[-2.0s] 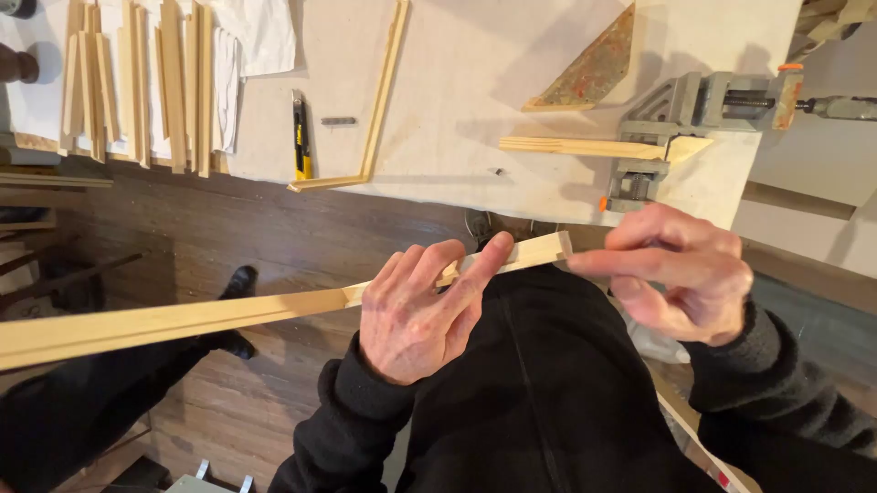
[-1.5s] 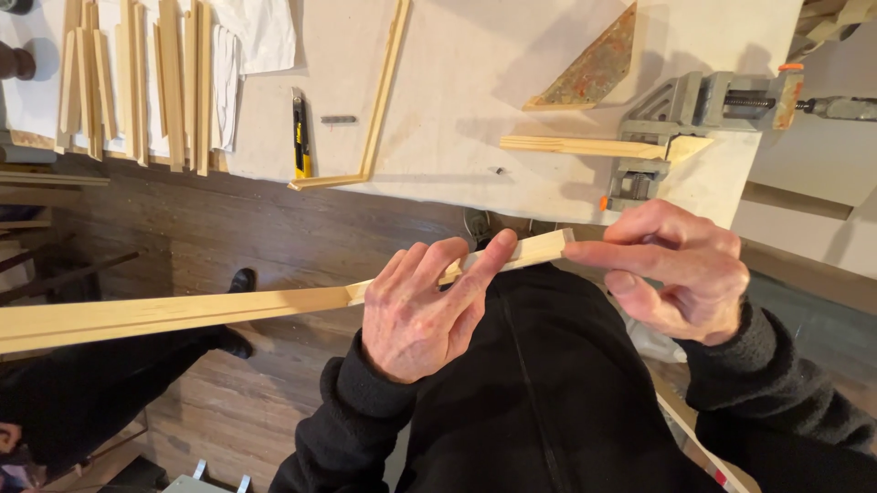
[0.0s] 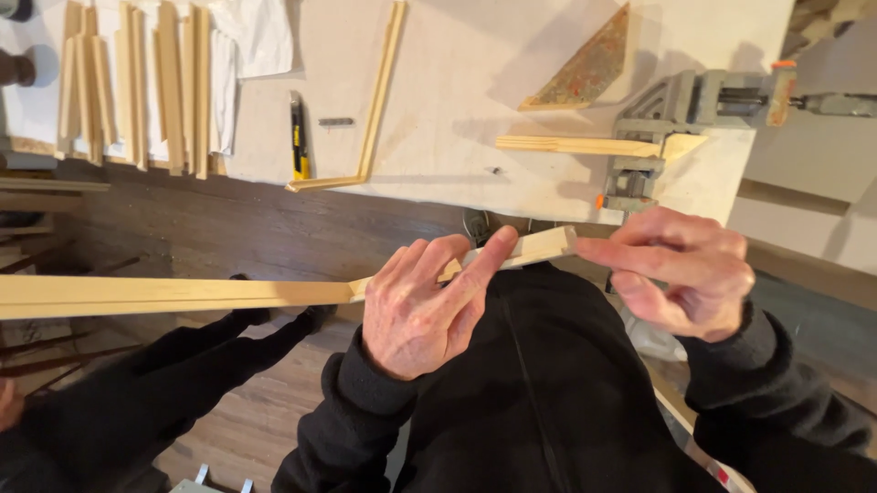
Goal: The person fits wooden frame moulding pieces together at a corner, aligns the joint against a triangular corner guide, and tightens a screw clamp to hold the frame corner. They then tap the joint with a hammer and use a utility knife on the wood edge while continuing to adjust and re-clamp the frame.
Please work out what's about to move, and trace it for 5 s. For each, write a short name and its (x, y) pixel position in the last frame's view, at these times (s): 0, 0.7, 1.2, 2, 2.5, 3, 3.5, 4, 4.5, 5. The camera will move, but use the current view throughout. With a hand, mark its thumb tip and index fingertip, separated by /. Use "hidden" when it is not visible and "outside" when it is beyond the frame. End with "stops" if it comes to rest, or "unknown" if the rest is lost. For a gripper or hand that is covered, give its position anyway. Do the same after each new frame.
L-shaped wooden frame half: (322, 293) (437, 164) outside outside outside stops
L-shaped wooden frame half: (375, 116) (375, 116) (375, 116) (362, 133) (318, 173) (279, 221) stops
left hand: (470, 283)/(508, 232) (557, 282)/(585, 270) (490, 168)/(490, 127) (400, 87)/(392, 57) (436, 186)/(440, 143) (432, 235)/(443, 185) (432, 241)/(442, 192) (435, 243)/(447, 195) (431, 248)/(446, 200) (434, 251)/(447, 200)
right hand: (626, 264)/(609, 247) (524, 202)/(529, 119) (654, 77)/outside (733, 27)/outside (579, 130)/(554, 123) (561, 195)/(536, 178) (568, 223)/(544, 210) (564, 207)/(540, 193) (569, 209)/(550, 192) (568, 226)/(543, 210)

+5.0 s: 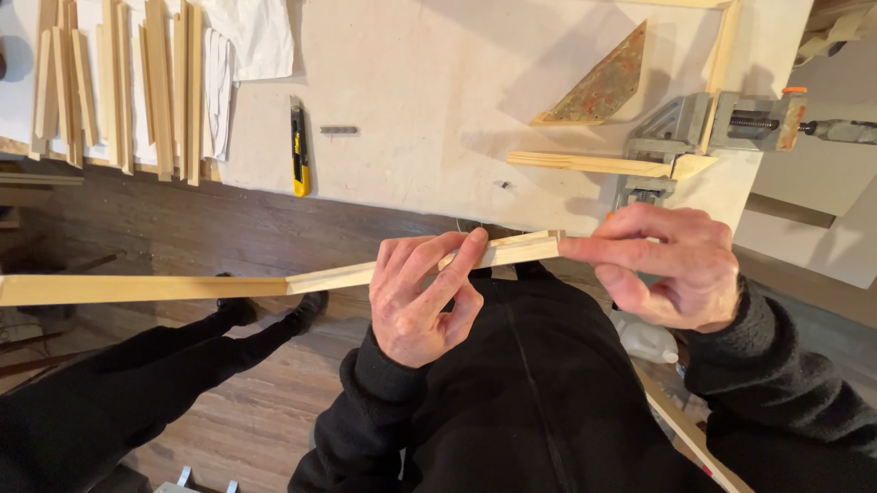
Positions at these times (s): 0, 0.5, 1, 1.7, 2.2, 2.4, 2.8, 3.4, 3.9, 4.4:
L-shaped wooden frame half: (326, 279) (325, 281) (321, 283) (325, 279) (322, 281) (320, 281) (305, 291) (320, 276) (342, 247) (366, 275)
left hand: (458, 278)/(479, 232) (458, 276)/(480, 235) (459, 280)/(480, 234) (460, 282)/(479, 235) (458, 279)/(478, 236) (458, 280)/(479, 237) (445, 278)/(463, 236) (60, 312)/(79, 275) (71, 216)/outside (501, 249)/(536, 200)
right hand: (597, 257)/(574, 242) (622, 259)/(602, 252) (588, 245)/(566, 229) (607, 243)/(589, 227) (611, 266)/(590, 255) (605, 269)/(583, 260) (652, 240)/(614, 238) (555, 190)/(563, 86) (542, 184)/(571, 89) (540, 236)/(582, 138)

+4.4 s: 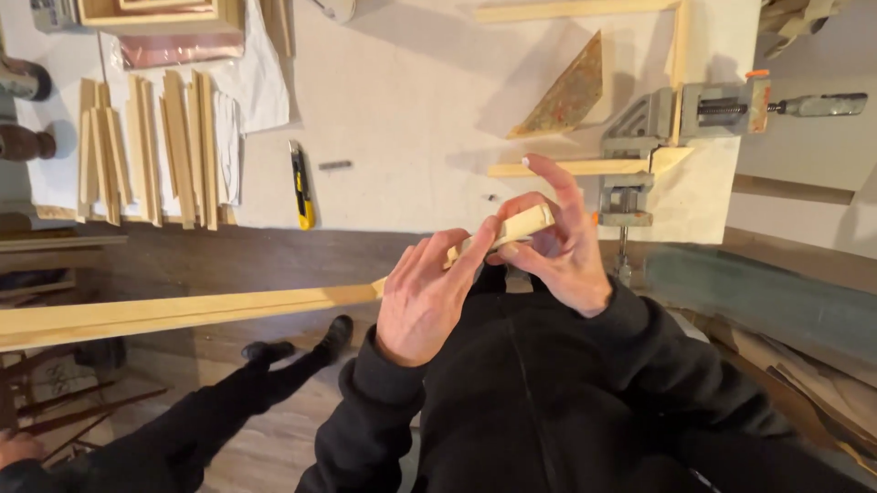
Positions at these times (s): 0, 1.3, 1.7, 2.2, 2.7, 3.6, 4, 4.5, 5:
L-shaped wooden frame half: (336, 296) (317, 305) (317, 309) (320, 307) (318, 310) (319, 306) (319, 306) (320, 304) (316, 295)
left hand: (470, 265)/(491, 217) (461, 294)/(489, 254) stops
right hand: (505, 250)/(534, 157) (586, 259)/(570, 241) (592, 256)/(573, 240) (598, 274)/(576, 268) (583, 279)/(566, 264) (584, 285)/(566, 269) (597, 283)/(578, 266) (592, 278)/(572, 259) (609, 266)/(581, 238)

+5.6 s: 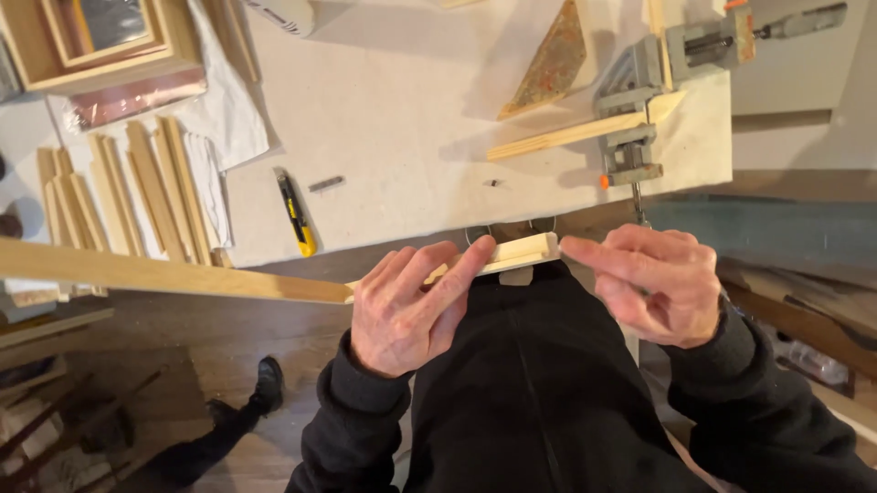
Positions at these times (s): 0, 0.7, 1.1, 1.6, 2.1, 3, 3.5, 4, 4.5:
L-shaped wooden frame half: (304, 289) (264, 287) (283, 211) (513, 160) (496, 143) stops
mottled triangular corner guide: (551, 66) (551, 66) (551, 66) (551, 66) (551, 66) (551, 66) (551, 66) (551, 66) (576, 46)
left hand: (456, 286)/(490, 240) (416, 290)/(438, 257) (438, 288)/(465, 256) (382, 33)/outside (419, 51)/(436, 32) (396, 169)/(420, 101) (378, 175)/(415, 113) (582, 134)/(571, 97) (554, 61)/(555, 26)
right hand: (611, 268)/(575, 238) (532, 236)/(530, 224) (515, 259)/(500, 244) (538, 249)/(539, 221) (566, 270)/(560, 259) (463, 260)/(457, 188) (438, 276)/(442, 188) (709, 102)/(710, 63) (663, 5)/outside

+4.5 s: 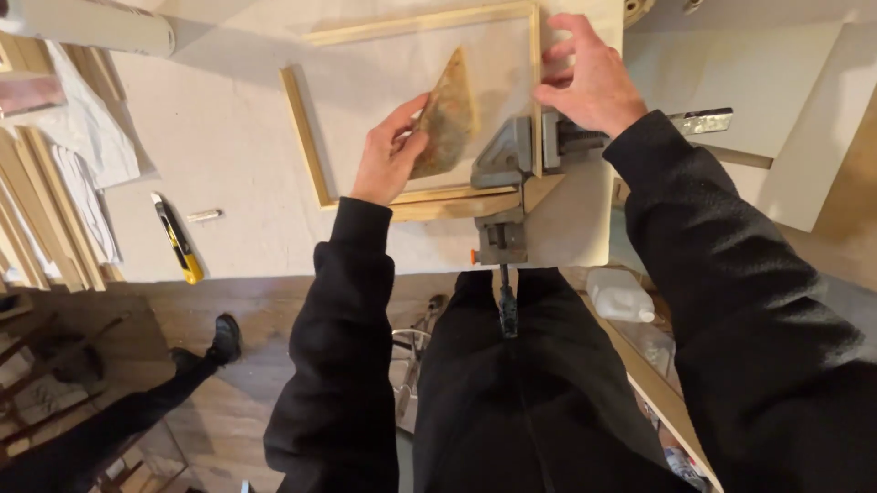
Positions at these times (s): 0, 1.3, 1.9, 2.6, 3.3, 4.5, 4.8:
L-shaped wooden frame half: (408, 197) (408, 197) (376, 195) stops
mottled triangular corner guide: (447, 120) (506, 143) (499, 150) (498, 158) (492, 160) (503, 142) (502, 141)
grey metal corner screw clamp: (515, 157) (515, 157) (515, 157) (515, 157) (515, 157) (562, 146) (558, 142)
mitred wooden spacer strip: (445, 210) (445, 210) (449, 203) (451, 206) (449, 206) (503, 198) (501, 196)
left hand: (422, 135)/(426, 96) (489, 141)/(497, 102) (420, 214)/(430, 182) (421, 221)/(428, 187) (411, 219)/(420, 201) (473, 219)/(490, 204) (474, 219)/(490, 205)
right hand: (535, 93)/(549, 28) (513, 144)/(499, 90) (508, 159)/(486, 106) (501, 177)/(482, 120) (496, 180)/(481, 126) (494, 324)/(514, 311) (488, 322)/(517, 304)

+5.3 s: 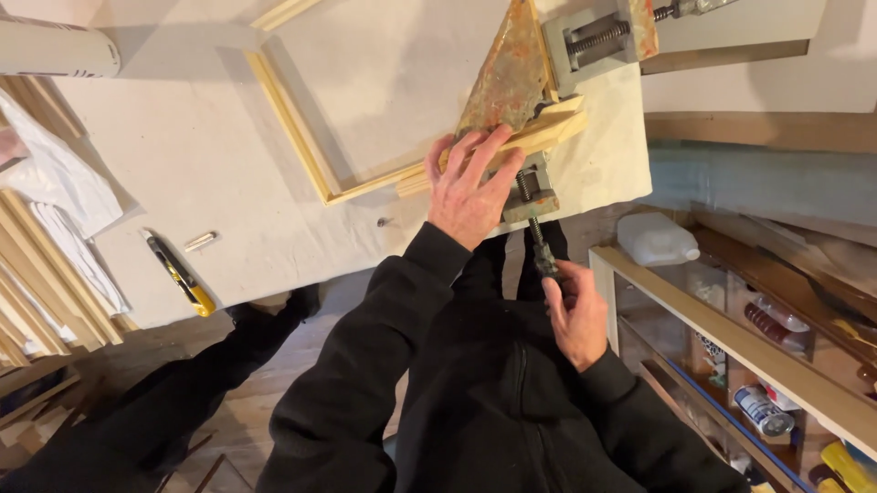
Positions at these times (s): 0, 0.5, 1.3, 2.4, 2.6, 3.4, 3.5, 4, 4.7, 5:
L-shaped wooden frame half: (290, 10) (290, 10) (290, 10) outside outside outside stops
grey metal corner screw clamp: (567, 66) (571, 63) (565, 63) (569, 63) (569, 63) (562, 73) (563, 72) (560, 75) (557, 79) (553, 78)
mitred wooden spacer strip: (521, 141) (524, 143) (526, 142) (455, 181) stops
left hand: (505, 175)/(515, 154) (507, 174)/(518, 153) (504, 177)/(517, 155) (551, 168)/(553, 119) (549, 160)/(551, 111) stops
right hand: (547, 283)/(560, 263) (550, 280)/(548, 266) (563, 262)/(533, 267) outside outside (694, 48)/(692, 8) (697, 38)/(689, 9) (708, 32)/(700, 6) (701, 35)/outside (696, 3)/(683, 34)

